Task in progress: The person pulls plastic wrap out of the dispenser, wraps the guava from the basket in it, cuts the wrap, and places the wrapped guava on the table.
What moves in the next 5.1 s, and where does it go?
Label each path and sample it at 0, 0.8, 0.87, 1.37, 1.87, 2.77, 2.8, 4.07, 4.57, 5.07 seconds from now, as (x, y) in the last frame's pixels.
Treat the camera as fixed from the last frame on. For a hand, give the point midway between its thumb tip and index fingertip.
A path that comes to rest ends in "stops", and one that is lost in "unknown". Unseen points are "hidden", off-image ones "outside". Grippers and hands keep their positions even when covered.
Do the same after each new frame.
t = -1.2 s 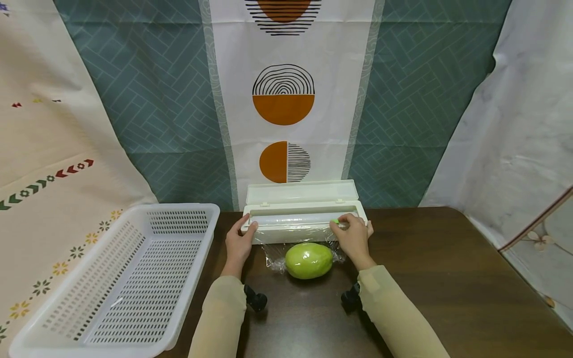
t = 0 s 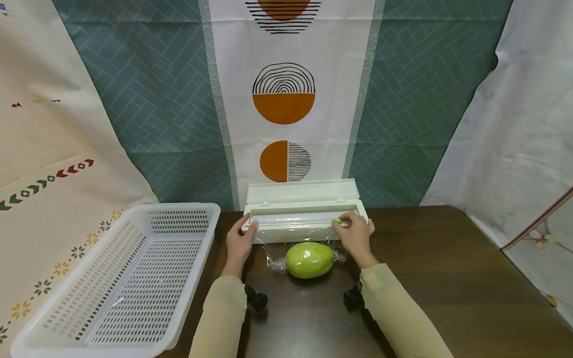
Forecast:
right hand: (334, 221) (335, 221) (335, 221) (336, 221) (336, 221) (338, 221) (338, 221) (341, 221) (344, 220) (346, 220)

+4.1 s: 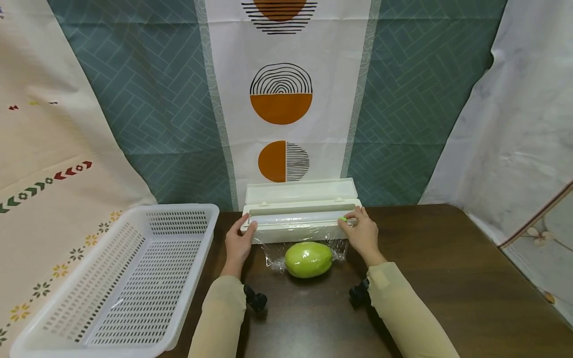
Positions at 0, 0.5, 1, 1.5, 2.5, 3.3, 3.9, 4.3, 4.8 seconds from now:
small green slide cutter: (344, 220) (346, 220) (348, 219) (349, 219) (353, 219) (356, 218) stops
right hand: (340, 220) (342, 219) (345, 219) (346, 219) (349, 219) stops

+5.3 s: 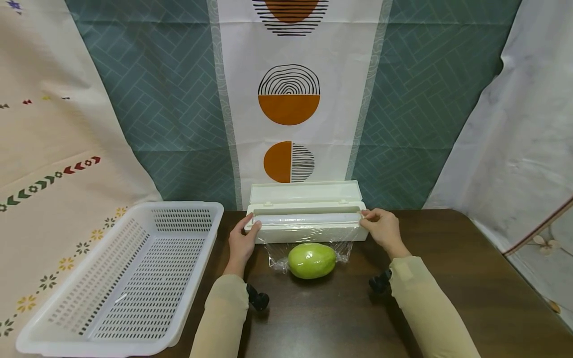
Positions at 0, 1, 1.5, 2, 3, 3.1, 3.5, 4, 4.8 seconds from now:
left hand: (252, 219) (251, 216) (261, 218) (266, 225) (267, 240) (273, 244) (284, 251) (282, 253) (288, 254)
right hand: (360, 222) (371, 221) (358, 226) (354, 226) (359, 238) (358, 239) (347, 246) (345, 248) (335, 249)

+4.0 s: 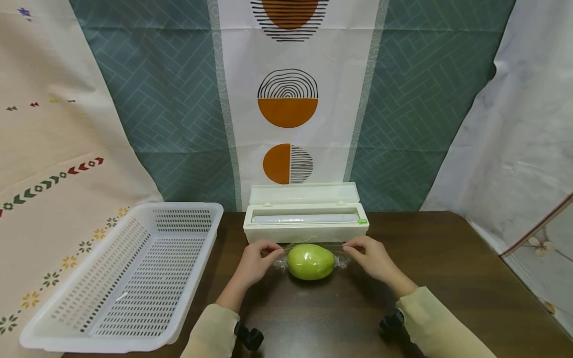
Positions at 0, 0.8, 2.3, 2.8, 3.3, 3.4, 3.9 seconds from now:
left hand: (280, 253) (285, 254) (293, 262) (311, 265) (313, 262) (312, 260) (308, 254)
right hand: (342, 249) (332, 249) (330, 268) (330, 265) (332, 261) (333, 260) (347, 248)

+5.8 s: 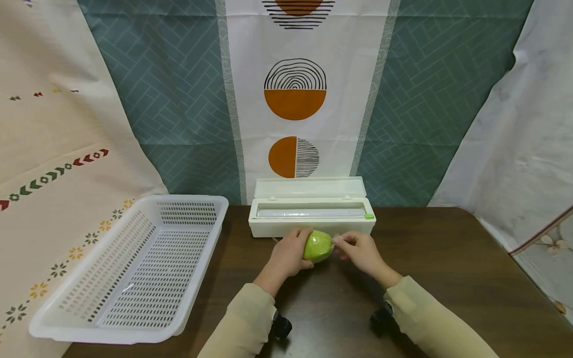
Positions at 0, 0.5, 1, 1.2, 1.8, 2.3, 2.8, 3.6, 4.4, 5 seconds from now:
right hand: (331, 242) (335, 240) (348, 232) (350, 237) (335, 246) (332, 243) (334, 250) (339, 241) (338, 250) (337, 247)

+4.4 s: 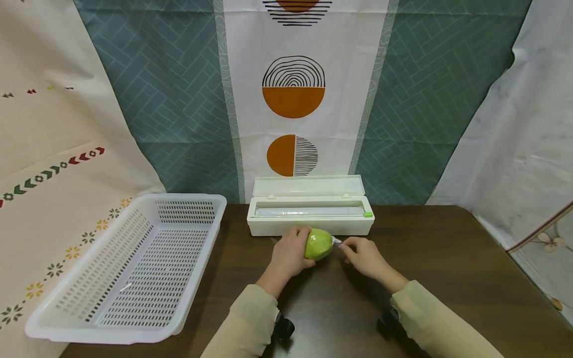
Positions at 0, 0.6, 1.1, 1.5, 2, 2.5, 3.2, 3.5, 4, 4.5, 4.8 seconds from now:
right hand: (337, 249) (336, 246) (332, 244) (333, 248) (333, 251) (333, 251) (334, 248) (332, 247) (333, 250) (331, 243) (309, 246)

